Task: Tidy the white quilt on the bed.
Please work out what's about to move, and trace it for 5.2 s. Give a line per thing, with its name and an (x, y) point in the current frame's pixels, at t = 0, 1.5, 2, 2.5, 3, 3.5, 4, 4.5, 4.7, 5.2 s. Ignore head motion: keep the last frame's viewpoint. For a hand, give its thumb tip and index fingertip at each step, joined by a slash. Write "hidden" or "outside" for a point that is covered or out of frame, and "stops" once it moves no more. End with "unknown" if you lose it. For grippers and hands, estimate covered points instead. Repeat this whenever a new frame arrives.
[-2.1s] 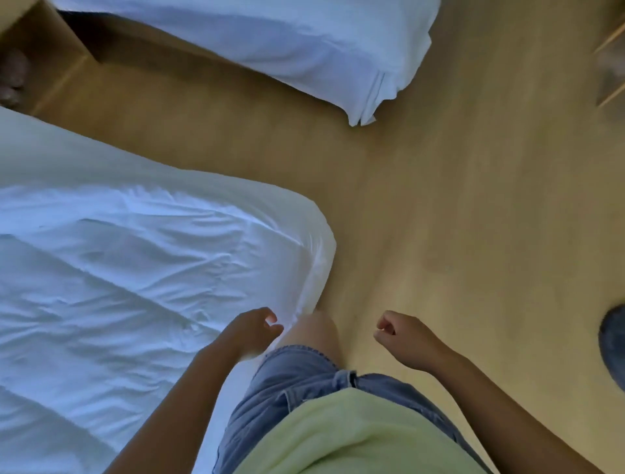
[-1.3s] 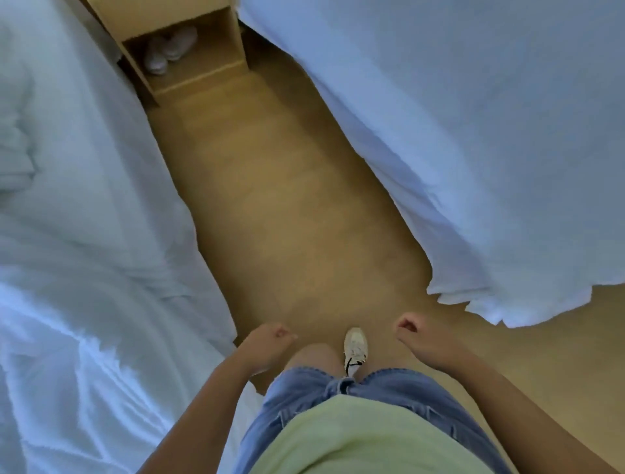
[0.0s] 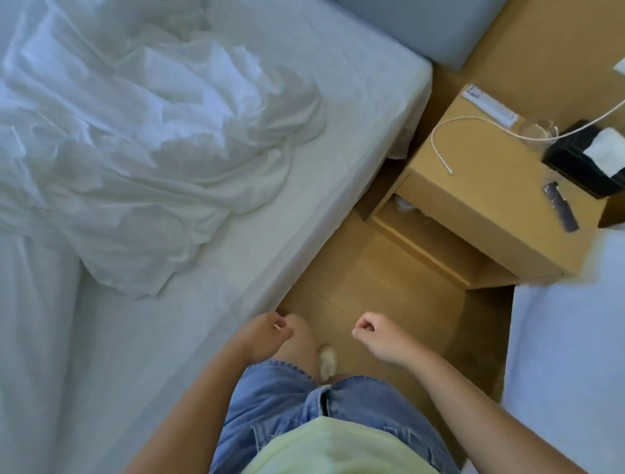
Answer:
white duvet cover: (151, 156) (182, 129) (215, 84) (322, 74) (310, 84) (275, 76) (254, 82) (265, 82) (273, 87) (328, 18)
left hand: (292, 327)/(287, 330) (273, 88)/(259, 108) (311, 18)/(311, 24) (449, 66)/(440, 79) (376, 46)/(364, 64) (351, 48)/(357, 55) (343, 64)/(351, 70) (350, 70)/(344, 78) (372, 29)/(366, 51) outside
right hand: (351, 328)/(354, 335) (271, 101)/(272, 105) (309, 45)/(310, 44) (451, 82)/(450, 83) (400, 69)/(406, 74) (379, 53)/(381, 56) (362, 65)/(367, 76) (376, 58)/(385, 62) (392, 87)/(386, 87) outside

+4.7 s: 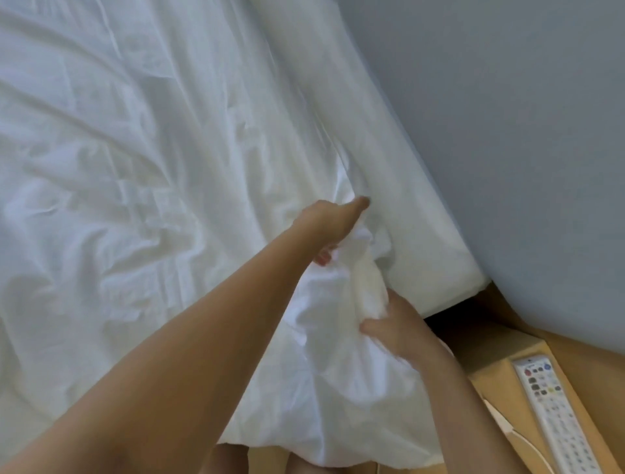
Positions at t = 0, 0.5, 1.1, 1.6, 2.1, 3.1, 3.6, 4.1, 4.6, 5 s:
white duvet cover: (186, 215) (267, 175) (281, 254) (251, 257) (206, 265) outside outside outside outside outside
left hand: (367, 205)/(339, 237) (469, 168)/(452, 195) (348, 376)/(347, 336) (285, 356)/(260, 370) (236, 368)/(236, 365) outside outside outside outside outside
right hand: (357, 321)/(360, 300) (519, 245)/(503, 248) (422, 339)/(446, 324) (412, 340)/(448, 342) (270, 375)/(277, 335) (50, 401)/(72, 390) (19, 351)/(18, 355) outside outside outside

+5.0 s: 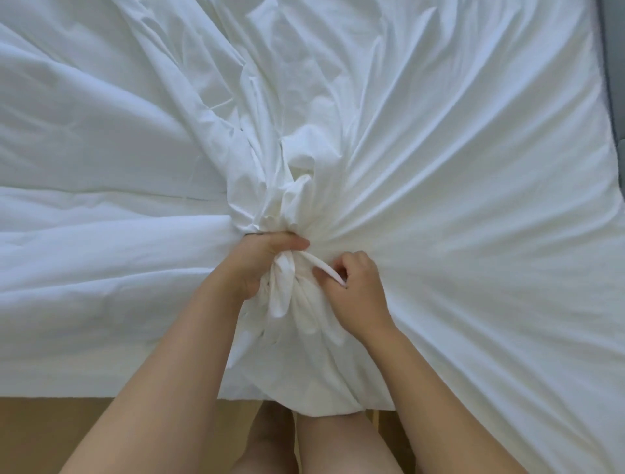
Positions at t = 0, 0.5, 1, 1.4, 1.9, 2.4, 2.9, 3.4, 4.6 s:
white duvet cover: (410, 186) (387, 196) (399, 215) (356, 232) (262, 228) (154, 229) (48, 219) outside outside
left hand: (309, 248)/(306, 235) (290, 269)/(283, 249) (290, 256)/(273, 236) (169, 279)/(140, 246) (91, 308)/(73, 279) outside outside outside outside
right hand: (314, 266)/(327, 275) (324, 318)/(328, 250) (322, 283)/(341, 273) (331, 296)/(369, 288) (211, 327)/(236, 265) (189, 286)/(165, 270) (129, 315)/(126, 285) outside outside

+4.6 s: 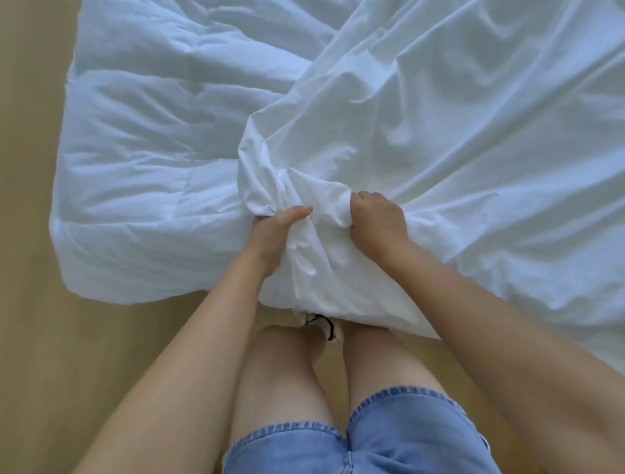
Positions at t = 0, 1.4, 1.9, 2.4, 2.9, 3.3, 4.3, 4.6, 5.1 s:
white duvet cover: (459, 147) (317, 141) (98, 91) (190, 146) (170, 117) outside outside outside outside
left hand: (311, 208)/(308, 201) (160, 206)/(168, 200) outside (9, 136)/(60, 165) outside outside outside outside outside
right hand: (370, 219)/(359, 209) (236, 220)/(220, 205) (214, 200)/(223, 189) (203, 268)/(189, 243) (138, 223)/(148, 210) outside/(3, 68) outside outside outside

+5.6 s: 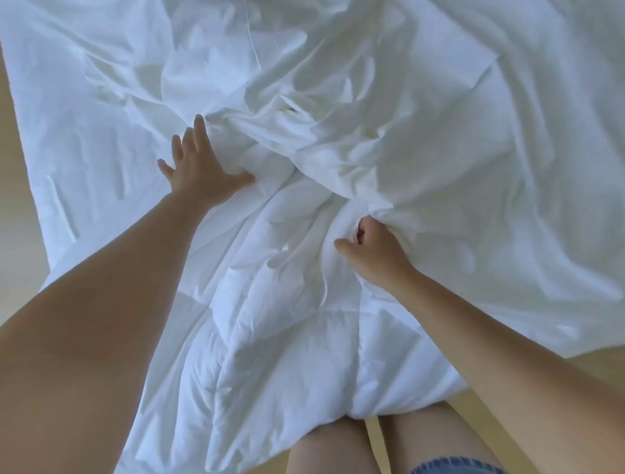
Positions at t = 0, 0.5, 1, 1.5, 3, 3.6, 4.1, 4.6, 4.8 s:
white duvet cover: (430, 127) (352, 84) (307, 39) outside (224, 136) (288, 104) (296, 169) (308, 198) (355, 161)
white quilted duvet insert: (264, 313) (233, 305) (272, 259) (276, 205) (158, 389) (129, 437) (240, 401) (347, 454) (388, 404)
left hand: (251, 175)/(197, 118) (299, 212)/(287, 225) (276, 109)/(277, 116) (288, 80)/(293, 107) (194, 274)/(150, 226) (273, 294)/(271, 335) (216, 381)/(184, 342) (422, 391)/(429, 404) (449, 329)/(443, 322)
right hand: (337, 241)/(360, 244) (312, 132)/(291, 105) (293, 81)/(293, 92) (303, 36)/outside (223, 321)/(251, 303) (337, 159)/(341, 135) (294, 282)/(286, 249) (342, 260)/(325, 257) (386, 246)/(366, 240)

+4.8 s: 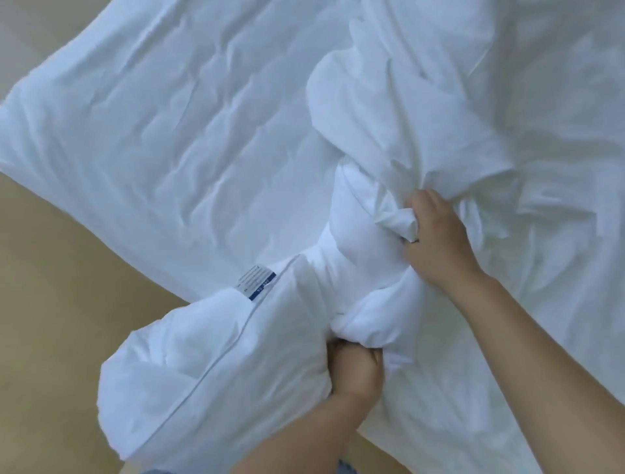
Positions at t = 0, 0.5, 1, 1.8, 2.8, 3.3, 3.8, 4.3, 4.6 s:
white duvet cover: (478, 156) (480, 210) (495, 246) (562, 172) (572, 42) (561, 24) outside (597, 135) (573, 179)
white quilted duvet insert: (283, 342) (271, 378) (300, 371) (477, 120) (477, 120) (477, 120) (403, 259) (363, 359) (363, 359)
left hand: (372, 342)/(368, 337) (318, 352)/(302, 340) (363, 346)/(348, 354) (421, 174)/(427, 144) (515, 10)/(495, 23) (412, 108)/(384, 115) (557, 208)/(524, 223) (437, 142)/(441, 148) (365, 285)/(356, 301)
right hand: (415, 237)/(410, 218) (413, 249)/(406, 237) (412, 248)/(406, 237) (562, 182)/(578, 222) (504, 110)/(524, 89) (514, 71)/(539, 22) (517, 159)/(516, 149) (489, 311)/(471, 312) (432, 307)/(429, 303)

